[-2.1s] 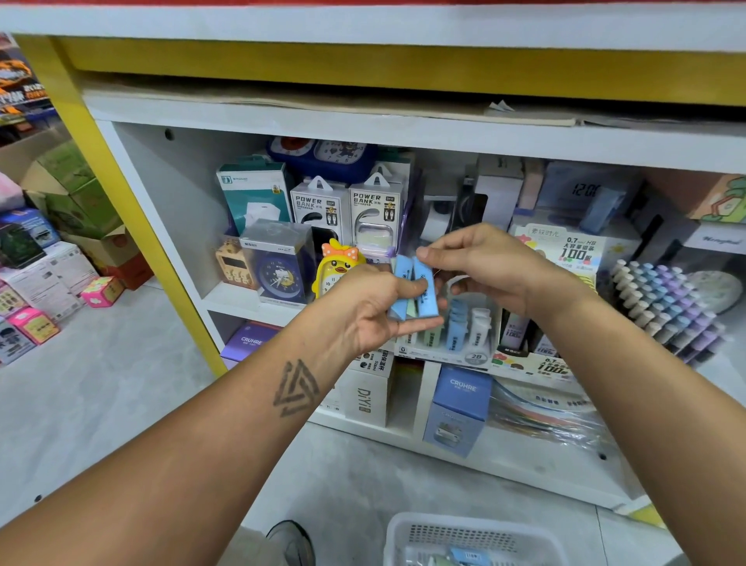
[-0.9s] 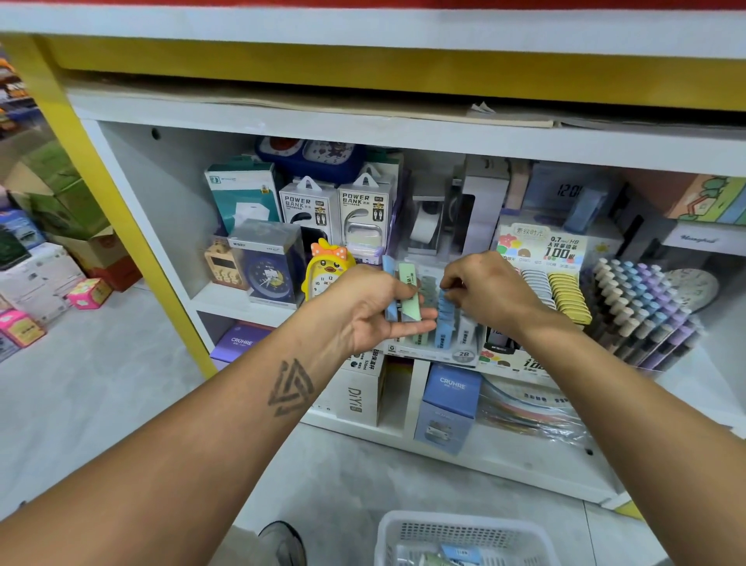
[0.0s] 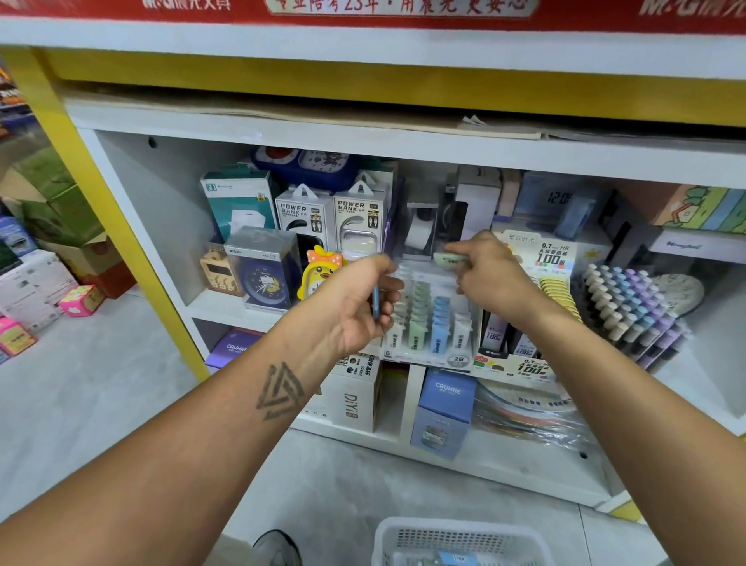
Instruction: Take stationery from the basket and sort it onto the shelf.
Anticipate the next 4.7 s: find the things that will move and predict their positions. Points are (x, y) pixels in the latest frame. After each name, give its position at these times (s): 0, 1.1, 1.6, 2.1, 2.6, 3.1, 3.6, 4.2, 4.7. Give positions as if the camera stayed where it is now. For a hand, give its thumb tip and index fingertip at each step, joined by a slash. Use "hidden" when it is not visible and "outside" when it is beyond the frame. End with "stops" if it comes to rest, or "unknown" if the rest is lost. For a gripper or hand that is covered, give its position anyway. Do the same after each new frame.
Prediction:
green pencil lead case: (450, 259) (424, 273) (426, 279) (422, 287) hidden hidden hidden hidden hidden
blue pencil lead case: (377, 300) (377, 289) (379, 289) (388, 290) (405, 263) (453, 273) (440, 299) hidden hidden
left hand: (395, 276)/(407, 288) (378, 293)/(383, 287) (380, 292)/(385, 288) (387, 293)/(395, 286) (410, 262)/(400, 257) (435, 314)/(432, 302) (430, 345)/(442, 295) (454, 339)/(440, 281) (465, 344)/(465, 309)
right hand: (459, 263)/(444, 246) (441, 275)/(424, 274) (433, 267)/(428, 264) (433, 275)/(418, 271) (426, 290)/(421, 253) (468, 256)/(467, 268) (445, 286)/(440, 284) (477, 282)/(448, 271) (551, 329)/(520, 324)

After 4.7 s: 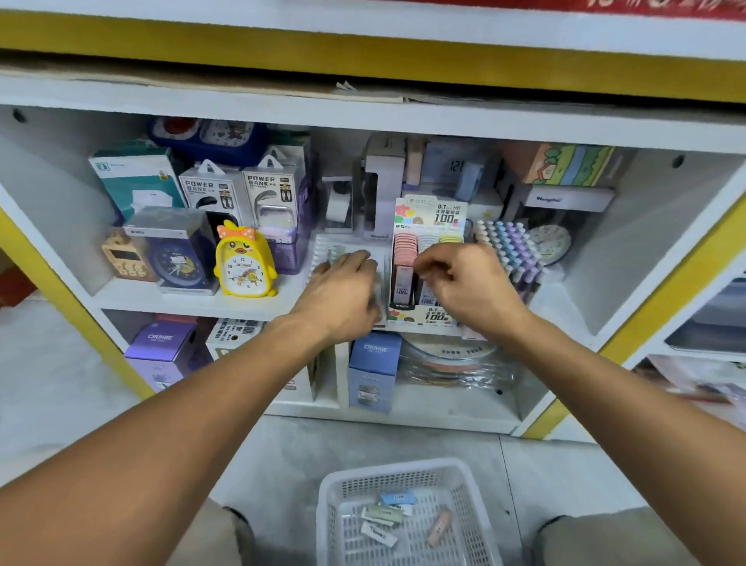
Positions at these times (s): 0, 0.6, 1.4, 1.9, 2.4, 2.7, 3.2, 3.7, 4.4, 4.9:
pink pencil lead case: (439, 526) (439, 535) (434, 511) (432, 498) (448, 397) (404, 294) (389, 279) (373, 300) stops
white pencil lead case: hidden hidden hidden hidden hidden (367, 282) (334, 273) (331, 280) (343, 267) (335, 243)
blue pencil lead case: (397, 497) (397, 497) hidden hidden (430, 365) (398, 318) (343, 237) (339, 247) (350, 227) (335, 220)
white pencil lead case: hidden hidden hidden hidden hidden (370, 225) (331, 227) (326, 235) (339, 211) (317, 210)
green pencil lead case: (384, 513) hidden hidden hidden (418, 362) (363, 236) (325, 234) (320, 243) (330, 229) (308, 221)
white pencil lead case: (379, 534) hidden hidden hidden (366, 423) (339, 321) (305, 307) (301, 312) (314, 300) (306, 292)
left hand: (374, 299)/(373, 269) (384, 538)/(386, 515) (407, 541)/(407, 517) (411, 507)/(403, 500) (427, 381)/(426, 383) (383, 260)/(377, 260) (344, 258)/(344, 257) (342, 264)/(339, 263) (362, 238)/(363, 248) (339, 230)/(350, 243)
right hand: (440, 276)/(416, 275) (452, 526)/(443, 513) (427, 533)/(428, 511) (425, 519)/(429, 502) (438, 375)/(447, 367) (425, 281)/(422, 274) (402, 268)/(390, 258) (379, 284)/(365, 279) (363, 251)/(352, 235) (356, 229)/(352, 227)

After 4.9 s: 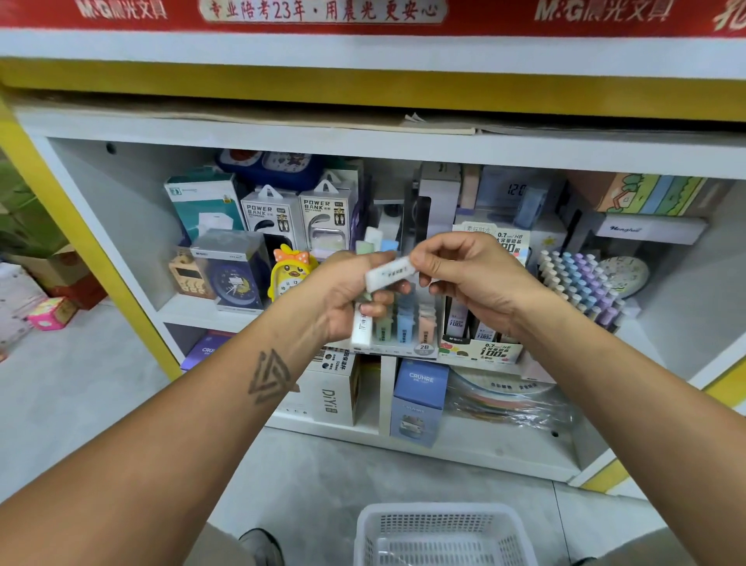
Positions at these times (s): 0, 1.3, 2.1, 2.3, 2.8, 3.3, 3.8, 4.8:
white pencil lead case: (390, 274) (423, 278) (428, 299) (428, 300) (428, 301) (426, 306) hidden hidden
blue pencil lead case: (388, 247) (364, 269) (386, 275) (387, 275) (392, 276) (396, 276) (410, 265) (405, 256)
white pencil lead case: (373, 239) (340, 243) (363, 246) (365, 246) (370, 246) (375, 248) (370, 240) (360, 224)
green pencil lead case: (364, 250) (337, 251) (361, 257) (363, 256) (368, 257) (371, 258) (361, 249) (352, 236)
white pencil lead case: (362, 327) (346, 326) (363, 330) (364, 330) (369, 329) (371, 329) (371, 319) (359, 311)
left hand: (394, 260)/(405, 272) (365, 270)/(368, 273) (386, 276)/(391, 281) (387, 277)/(391, 280) (391, 276)/(395, 280) (392, 280)/(401, 279) (394, 271)/(399, 272) (380, 244)/(379, 257)
right hand: (415, 262)/(410, 259) (441, 258)/(423, 261) (439, 283)/(427, 285) (443, 280)/(430, 284) (436, 281)/(426, 283) (437, 290)/(420, 290) (418, 263)/(420, 251) (398, 268)/(393, 240)

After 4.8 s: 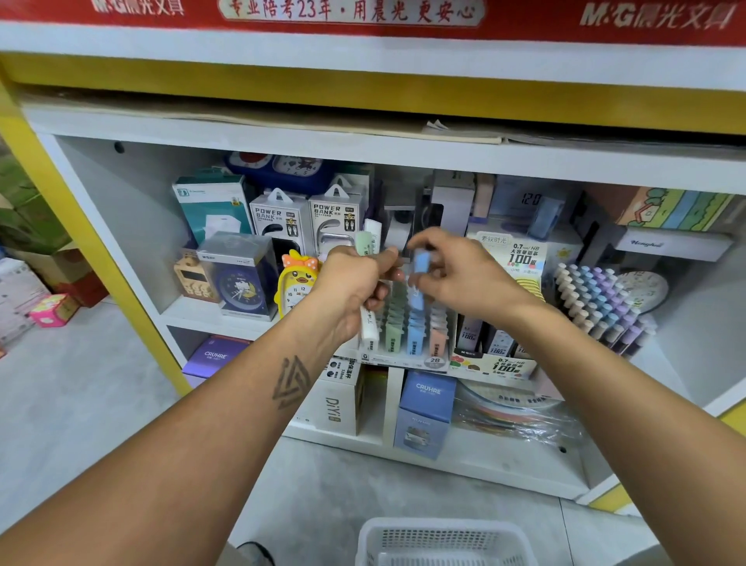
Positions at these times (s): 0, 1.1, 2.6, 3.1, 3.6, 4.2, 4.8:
blue pencil lead case: (420, 266) (419, 289) hidden hidden hidden hidden hidden
white pencil lead case: (373, 232) (373, 253) (441, 259) (448, 277) (440, 302) hidden hidden
green pencil lead case: (365, 244) (364, 261) (371, 252) (380, 272) (385, 303) (406, 280) (410, 284)
white pencil lead case: (369, 322) (363, 335) (367, 329) (365, 339) (364, 343) (372, 341) (353, 329)
left hand: (394, 253)/(392, 267) (389, 284)/(395, 289) (400, 257)/(409, 280) (404, 285)/(405, 295) (395, 289)/(407, 300) (411, 285)/(421, 291) (396, 276)/(393, 279)
right hand: (412, 279)/(407, 249) (448, 283)/(424, 277) (429, 273)/(430, 258) (458, 262)/(439, 260) (439, 295)/(432, 294) (431, 275)/(411, 264) (417, 287)/(404, 258)

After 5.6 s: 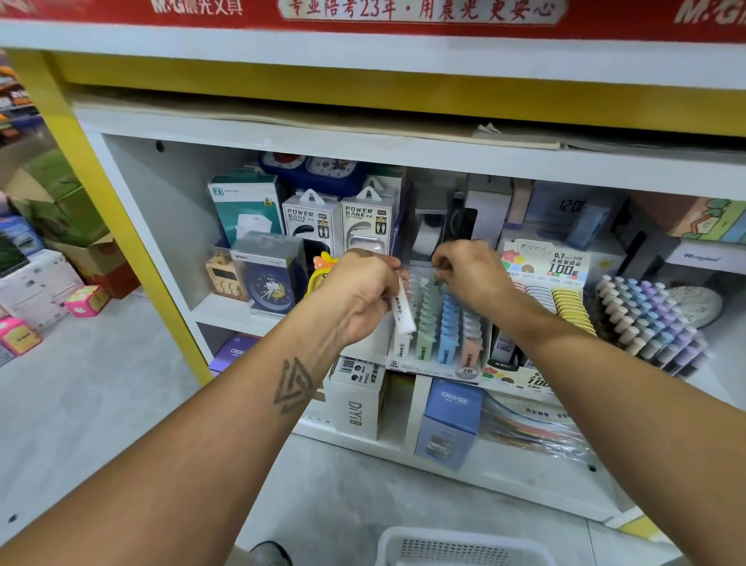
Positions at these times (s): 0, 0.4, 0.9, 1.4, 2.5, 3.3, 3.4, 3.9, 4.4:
white pencil lead case: (402, 308) (407, 308) (403, 300) (442, 299) hidden hidden hidden hidden hidden
left hand: (386, 302)/(394, 267) (398, 297)/(390, 277) (401, 292)/(396, 279) (442, 289)/(432, 268) (446, 344)/(447, 322) (436, 327)/(442, 310) (428, 316)/(430, 290) (432, 326)/(421, 287) (518, 320)/(517, 281)
right hand: (441, 269)/(437, 267) (439, 273)/(434, 273) (442, 280)/(428, 274) (448, 272)/(446, 268) (489, 298)/(474, 298) (471, 310)/(456, 296) (456, 331)/(445, 289) (448, 356)/(436, 291) (526, 341)/(536, 291)

